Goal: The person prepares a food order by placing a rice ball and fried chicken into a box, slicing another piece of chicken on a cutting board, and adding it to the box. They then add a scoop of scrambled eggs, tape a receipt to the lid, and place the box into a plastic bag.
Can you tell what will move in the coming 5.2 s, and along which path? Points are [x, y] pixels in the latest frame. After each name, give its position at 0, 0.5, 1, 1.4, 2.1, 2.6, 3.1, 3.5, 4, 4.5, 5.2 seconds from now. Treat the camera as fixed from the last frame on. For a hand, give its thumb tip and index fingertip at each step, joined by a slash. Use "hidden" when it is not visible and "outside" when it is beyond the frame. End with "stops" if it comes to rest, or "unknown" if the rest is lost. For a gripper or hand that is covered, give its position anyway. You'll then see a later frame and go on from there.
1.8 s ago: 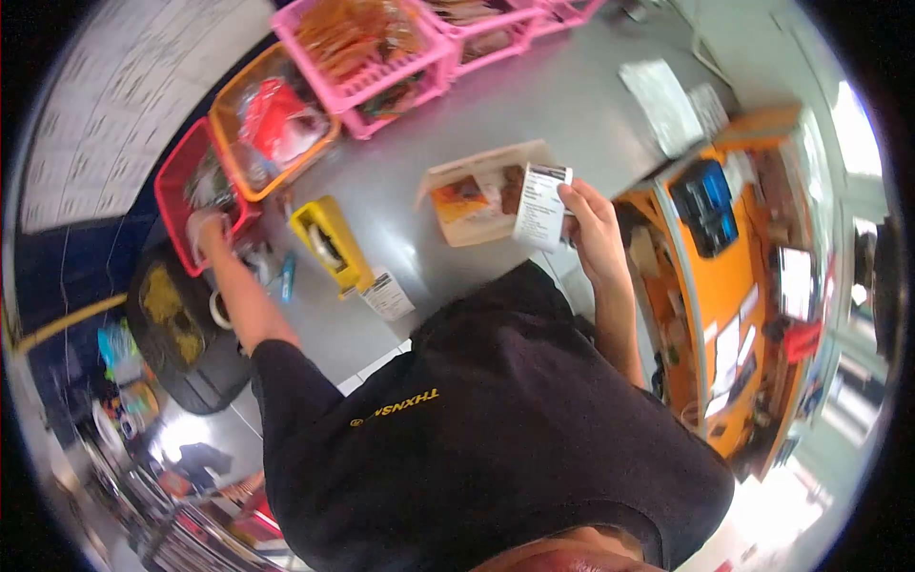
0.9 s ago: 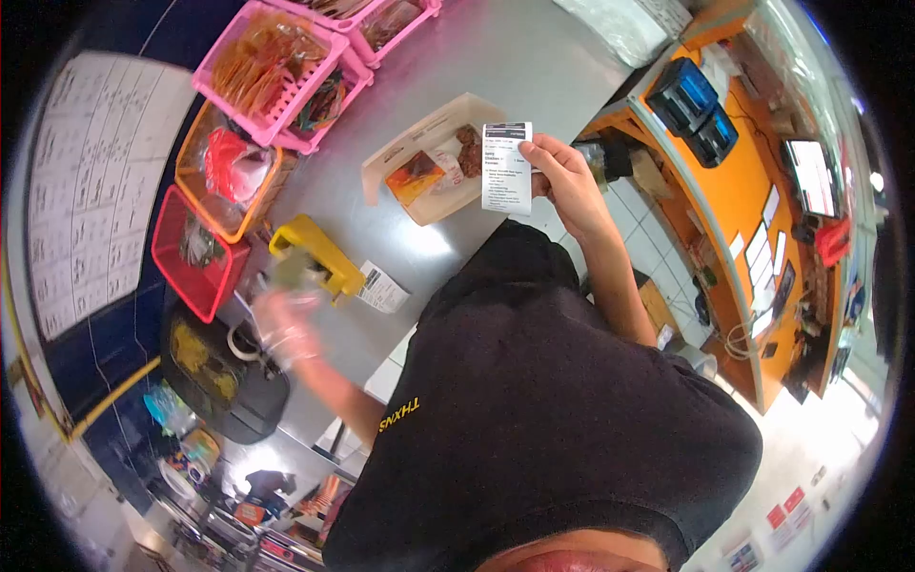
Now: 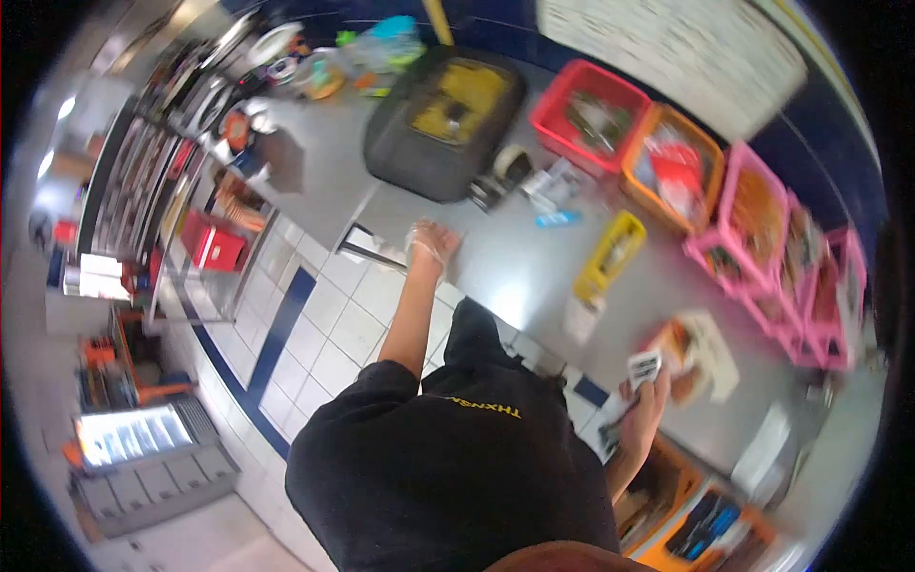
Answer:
black mesh food cover: [443, 123] [436, 114] [446, 16] [463, 6] [474, 16] [472, 13] [466, 7] [472, 14] [466, 30] [446, 56] [434, 82]
black serving spoon: hidden [442, 109] [450, 111] [464, 91] hidden hidden [458, 107] [500, 135] [674, 410] [684, 400] [442, 106]
scoop of scrambled eggs: hidden hidden hidden hidden hidden hidden [453, 103] [491, 119] [681, 397] [666, 381] [666, 381]
left hand: [414, 216]/[431, 217] [415, 173]/[430, 183] [415, 6]/[437, 19] outside outside outside outside outside/[457, 1] [429, 19]/[446, 40] [380, 45]/[402, 54] [370, 95]/[398, 108]
right hand: [644, 380]/[649, 354] [435, 230]/[438, 231] [455, 118]/[464, 121] [459, 112]/[464, 107] [481, 104]/[485, 107] [445, 110]/[453, 110] [455, 97]/[447, 106] [498, 135]/[484, 134] [668, 405]/[665, 396] [664, 406]/[673, 411] [426, 136]/[436, 147]

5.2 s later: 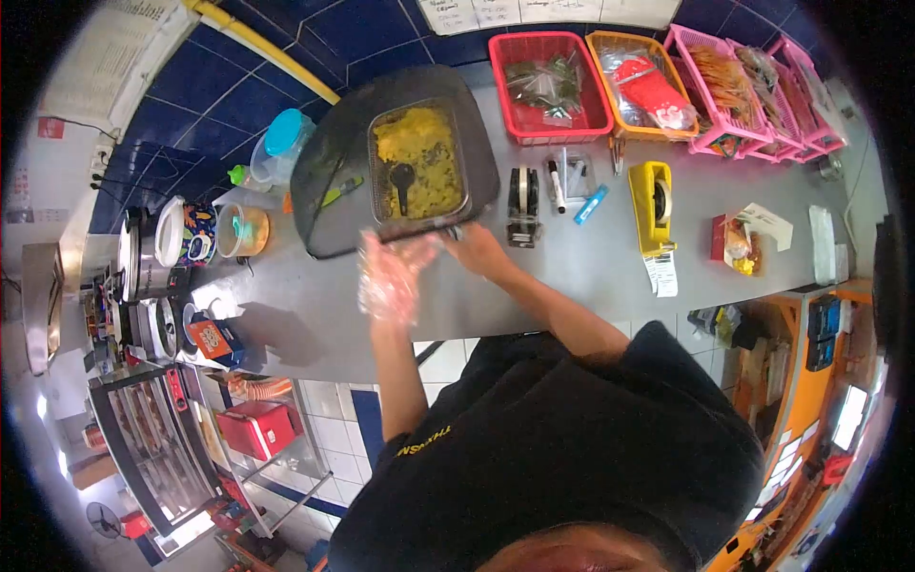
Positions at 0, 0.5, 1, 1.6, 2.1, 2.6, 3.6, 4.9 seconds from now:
white printed order receipt: hidden [615, 307] [731, 314] [761, 297] [784, 264] [792, 244] [800, 232] [802, 231]
black mesh food cover: [393, 160] [419, 190] stops
left hand: [363, 231]/[393, 219] [407, 291]/[423, 294] [730, 288]/[719, 284] [766, 272]/[760, 263] [786, 238]/[781, 227] [784, 208]/[780, 196] [774, 216]/[765, 210] [765, 220]/[755, 215]
right hand: [436, 224]/[447, 224] [622, 294]/[615, 294] [737, 297]/[732, 299] [768, 311]/[764, 308] [791, 279]/[786, 278] [805, 257]/[799, 255] [811, 246]/[805, 245] [813, 244]/[808, 244]

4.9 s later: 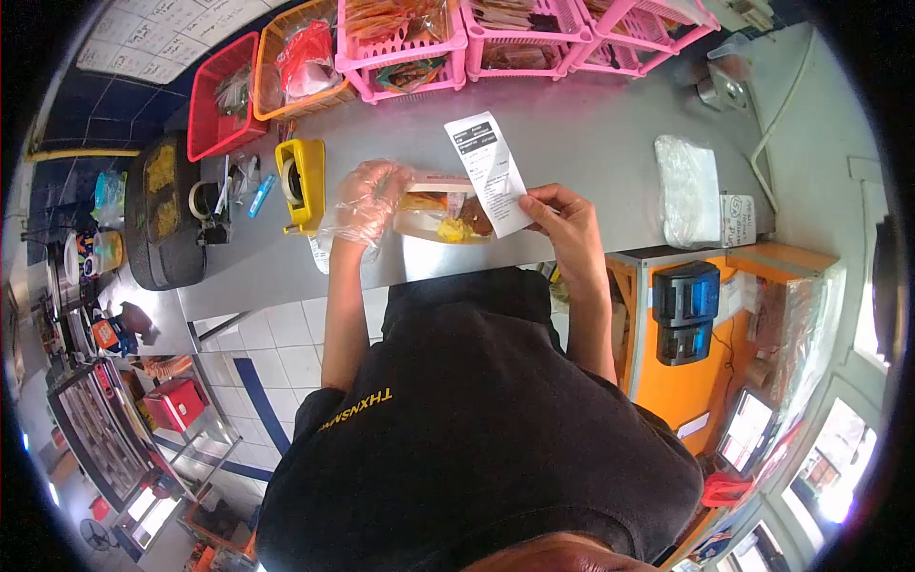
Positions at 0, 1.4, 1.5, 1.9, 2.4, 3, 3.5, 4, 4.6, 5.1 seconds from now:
white printed order receipt: [490, 173] [489, 254] [484, 248] [499, 234] [483, 248] stops
left hand: [407, 172]/[400, 167] [419, 201]/[406, 194] [419, 189]/[401, 173] [413, 187]/[405, 180] [416, 192]/[418, 194] [414, 193]/[412, 201] [398, 207]/[390, 216] [377, 215]/[374, 206] [362, 227]/[364, 222] [417, 216]/[411, 222]
right hand: [525, 193]/[521, 193] [481, 203]/[499, 196] [482, 195]/[496, 192] [498, 189]/[501, 201] [498, 197]/[498, 202] [499, 194]/[501, 201] [495, 192]/[498, 192] [493, 190]/[495, 190] stops

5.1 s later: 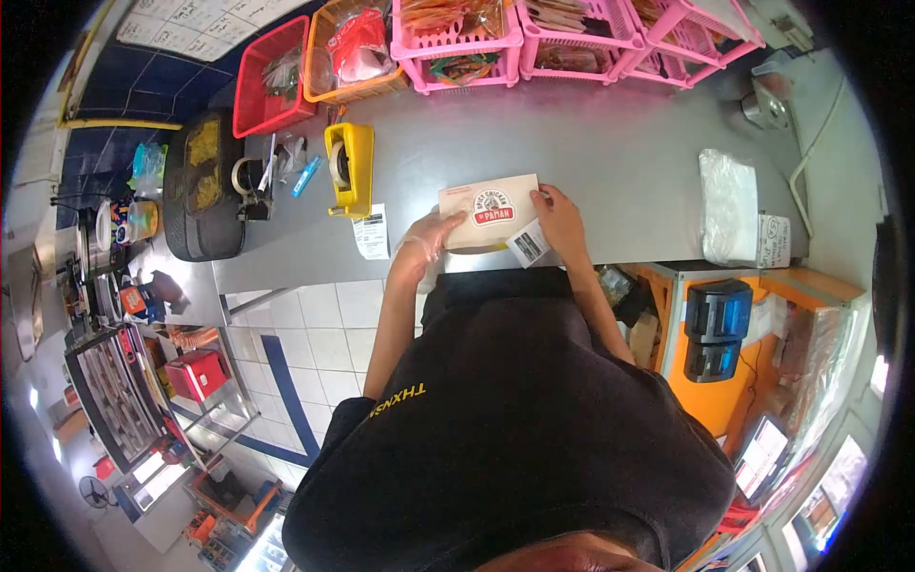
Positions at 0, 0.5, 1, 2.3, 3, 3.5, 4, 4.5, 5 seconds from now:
white printed order receipt: [529, 243] [527, 242] [524, 241] hidden [549, 258] [535, 257] [534, 255] hidden hidden
left hand: [464, 207]/[457, 213] [453, 199]/[451, 206] [448, 202]/[446, 217] [312, 189]/[330, 123] [430, 200]/[434, 200] [460, 202]/[454, 209] [458, 204]/[452, 204] [483, 240]/[464, 175] [491, 235]/[498, 192]
right hand: [535, 189]/[540, 183] [537, 188]/[541, 183] [537, 188]/[541, 183] [414, 241]/[417, 222] [543, 204]/[559, 198] [530, 206]/[543, 200] [530, 206]/[544, 201] [535, 231]/[537, 172] [530, 233]/[511, 189]

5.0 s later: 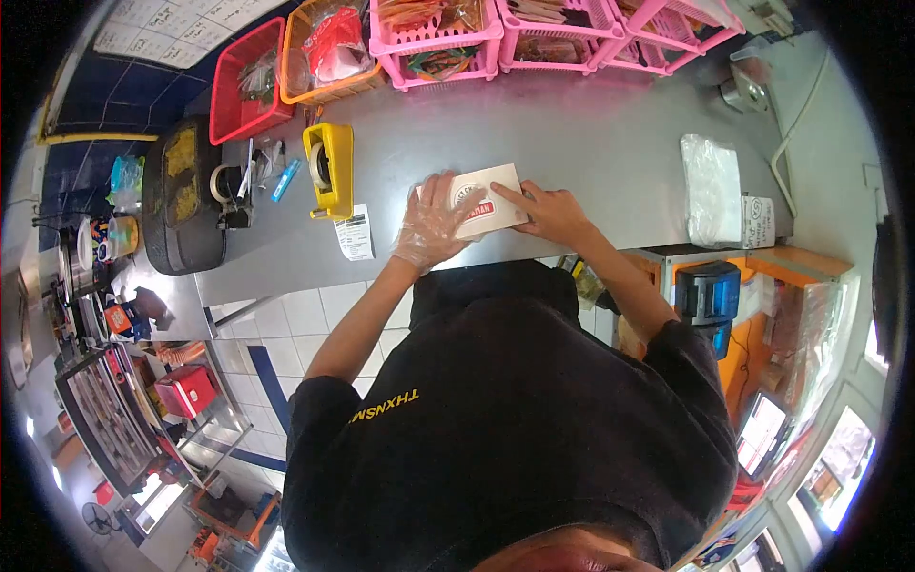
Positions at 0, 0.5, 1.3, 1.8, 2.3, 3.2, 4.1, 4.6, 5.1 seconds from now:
cardboard takeaway food box: [476, 202] [474, 205] [467, 208] [460, 208] [459, 211] [443, 217] [454, 213] stops
left hand: [477, 229]/[482, 185] [461, 242]/[486, 203] [468, 242]/[446, 180] [458, 244]/[468, 209] [453, 244]/[457, 213] [440, 252]/[445, 220] [451, 250]/[456, 221] stops
right hand: [516, 226]/[495, 182] [515, 227]/[496, 184] [483, 206]/[473, 166] [480, 202]/[483, 139] [345, 189]/[355, 187] [321, 226]/[327, 233] [391, 241]/[395, 243] [488, 226]/[493, 240] [484, 236]/[493, 237]

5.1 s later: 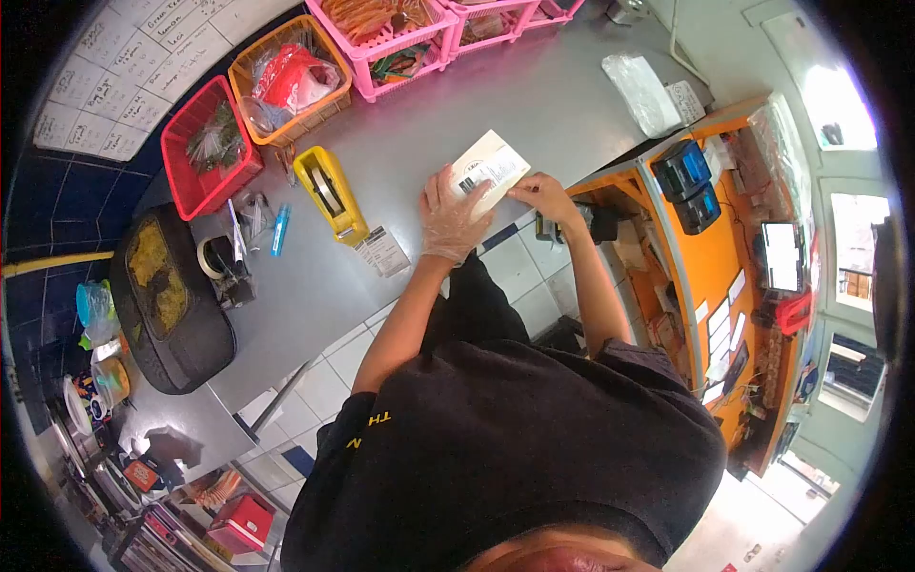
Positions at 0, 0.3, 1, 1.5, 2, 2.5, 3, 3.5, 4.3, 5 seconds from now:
left hand: [491, 211]/[489, 180] [491, 212]/[490, 181] [487, 211]/[480, 181] [497, 213]/[491, 179] [486, 214]/[480, 184] [491, 212]/[483, 182] [492, 210]/[484, 181] [502, 211]/[491, 185] [506, 209]/[485, 181] [506, 190]/[478, 170]
right hand: [510, 188]/[514, 189] [512, 185]/[519, 178] [341, 206]/[351, 207] [333, 218]/[346, 217] [352, 243]/[365, 250] [448, 193]/[439, 185] [494, 154]/[482, 148] [496, 143]/[475, 122] [692, 187]/[696, 186] [764, 270]/[778, 288]

